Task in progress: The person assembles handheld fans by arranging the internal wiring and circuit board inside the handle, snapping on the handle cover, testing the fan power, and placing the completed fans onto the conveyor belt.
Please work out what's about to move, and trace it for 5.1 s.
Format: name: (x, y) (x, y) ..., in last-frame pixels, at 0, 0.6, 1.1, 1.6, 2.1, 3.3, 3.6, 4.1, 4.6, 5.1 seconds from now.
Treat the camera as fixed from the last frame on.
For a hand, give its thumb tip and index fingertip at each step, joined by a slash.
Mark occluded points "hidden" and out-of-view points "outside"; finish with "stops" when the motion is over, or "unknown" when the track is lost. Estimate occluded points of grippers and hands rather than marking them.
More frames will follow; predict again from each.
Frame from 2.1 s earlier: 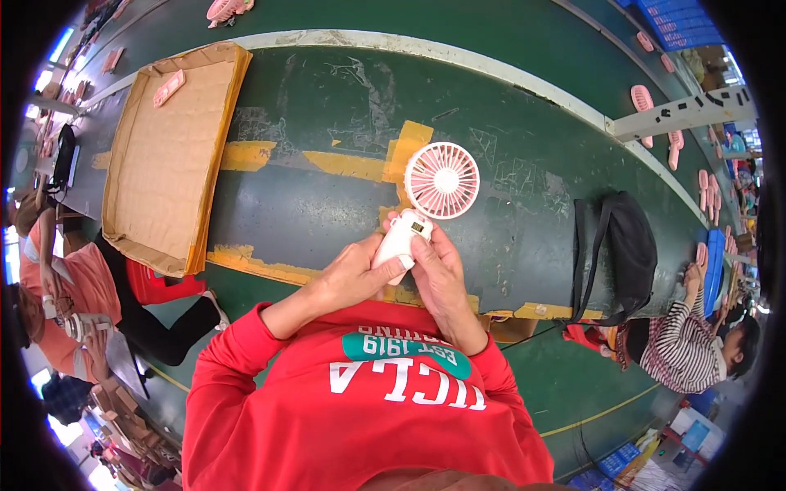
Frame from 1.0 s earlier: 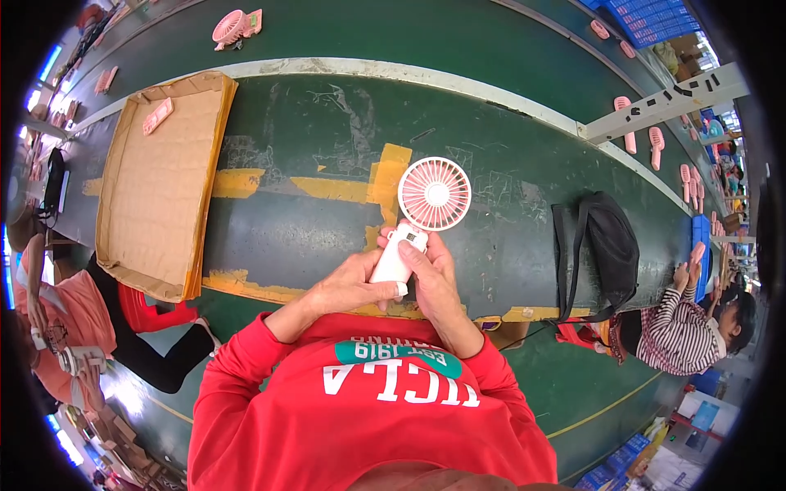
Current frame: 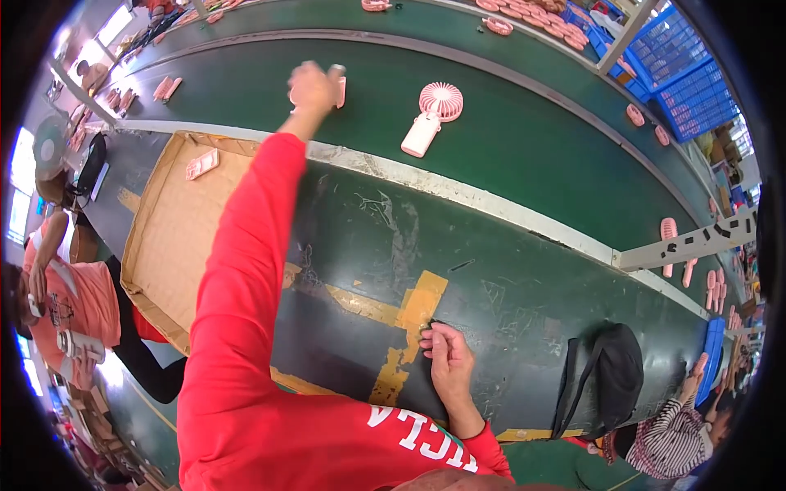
pink handheld fan: (318, 88) (332, 85) (415, 360) (398, 378) (393, 368) (402, 380) (401, 382) (409, 364) (411, 365) (414, 369)
left hand: (343, 73)/(316, 76) (329, 80)/(323, 86) (407, 282)/(422, 267) (388, 304)/(413, 299) (358, 294)/(396, 291) (396, 341)/(405, 326) (396, 344)/(405, 331) (397, 382)/(395, 374) (399, 375)/(403, 358) (390, 365)/(394, 357)
right hand: (436, 336)/(433, 326) (436, 331)/(432, 322) (444, 368)/(451, 320) (426, 406)/(384, 368) (424, 383)/(403, 364) (396, 381)/(390, 367) (400, 379)/(392, 369) (413, 355)/(402, 352) (413, 354)/(403, 351) (431, 356)/(407, 353)

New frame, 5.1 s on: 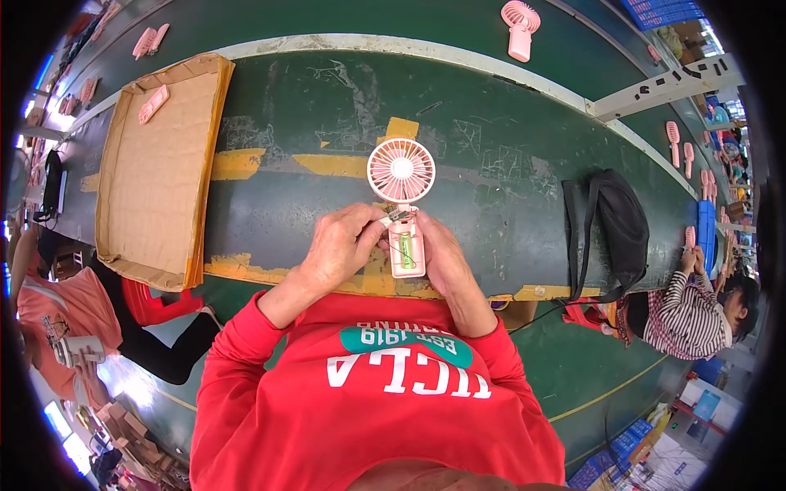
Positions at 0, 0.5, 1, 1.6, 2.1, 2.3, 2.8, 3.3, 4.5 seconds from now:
left hand: (379, 225)/(381, 215) (381, 223)/(382, 218) (381, 224)/(381, 219) (385, 230)/(388, 217) (384, 240)/(400, 220) (385, 244)/(401, 223) (391, 237)/(406, 220) (379, 242)/(384, 232) (178, 97)/(171, 89)
right hand: (422, 210)/(395, 216) (419, 212)/(397, 214) (417, 215)/(396, 215) (414, 219)/(393, 218) (404, 235)/(393, 217) (398, 242)/(391, 218) (406, 226)/(391, 220) (408, 217)/(391, 218) (411, 212)/(396, 212)

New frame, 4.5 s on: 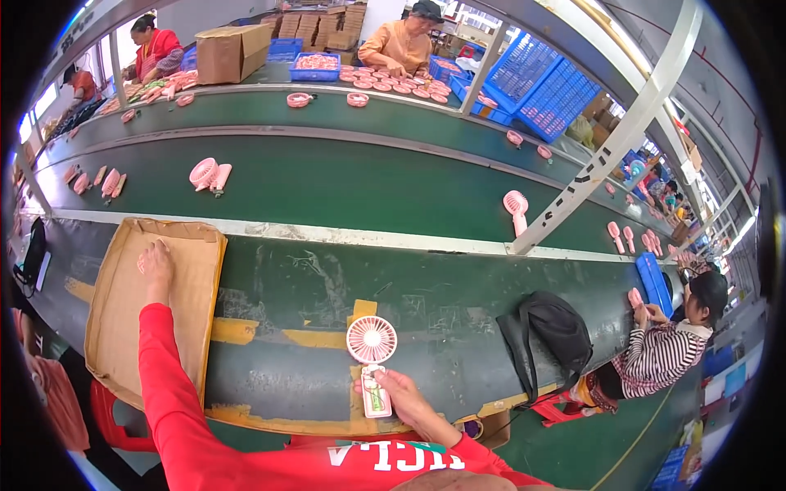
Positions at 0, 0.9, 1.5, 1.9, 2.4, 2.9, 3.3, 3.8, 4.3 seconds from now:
pink handheld fan: (373, 361) (374, 359) (371, 361) (368, 360) (366, 363) (366, 364) (383, 358) (399, 361) (338, 291)
pink fan handle cover: (150, 257) (327, 375) (333, 381) (368, 387) (368, 391) (369, 391) (376, 386) (383, 389) (318, 313)
left hand: (166, 251)/(160, 240) (301, 392)/(299, 385) (328, 404)/(312, 384) (363, 411)/(350, 379) (371, 415)/(350, 380) (369, 419)/(352, 386) (380, 399)/(370, 398) (383, 405)/(375, 389) (314, 320)/(318, 322)
right hand: (378, 372)/(365, 373) (379, 368)/(364, 368) (380, 371)/(363, 368) (381, 389)/(363, 370) (379, 394)/(361, 370) (369, 386)/(361, 368) (385, 379)/(373, 361) (390, 380)/(379, 363) (374, 366)/(369, 355)

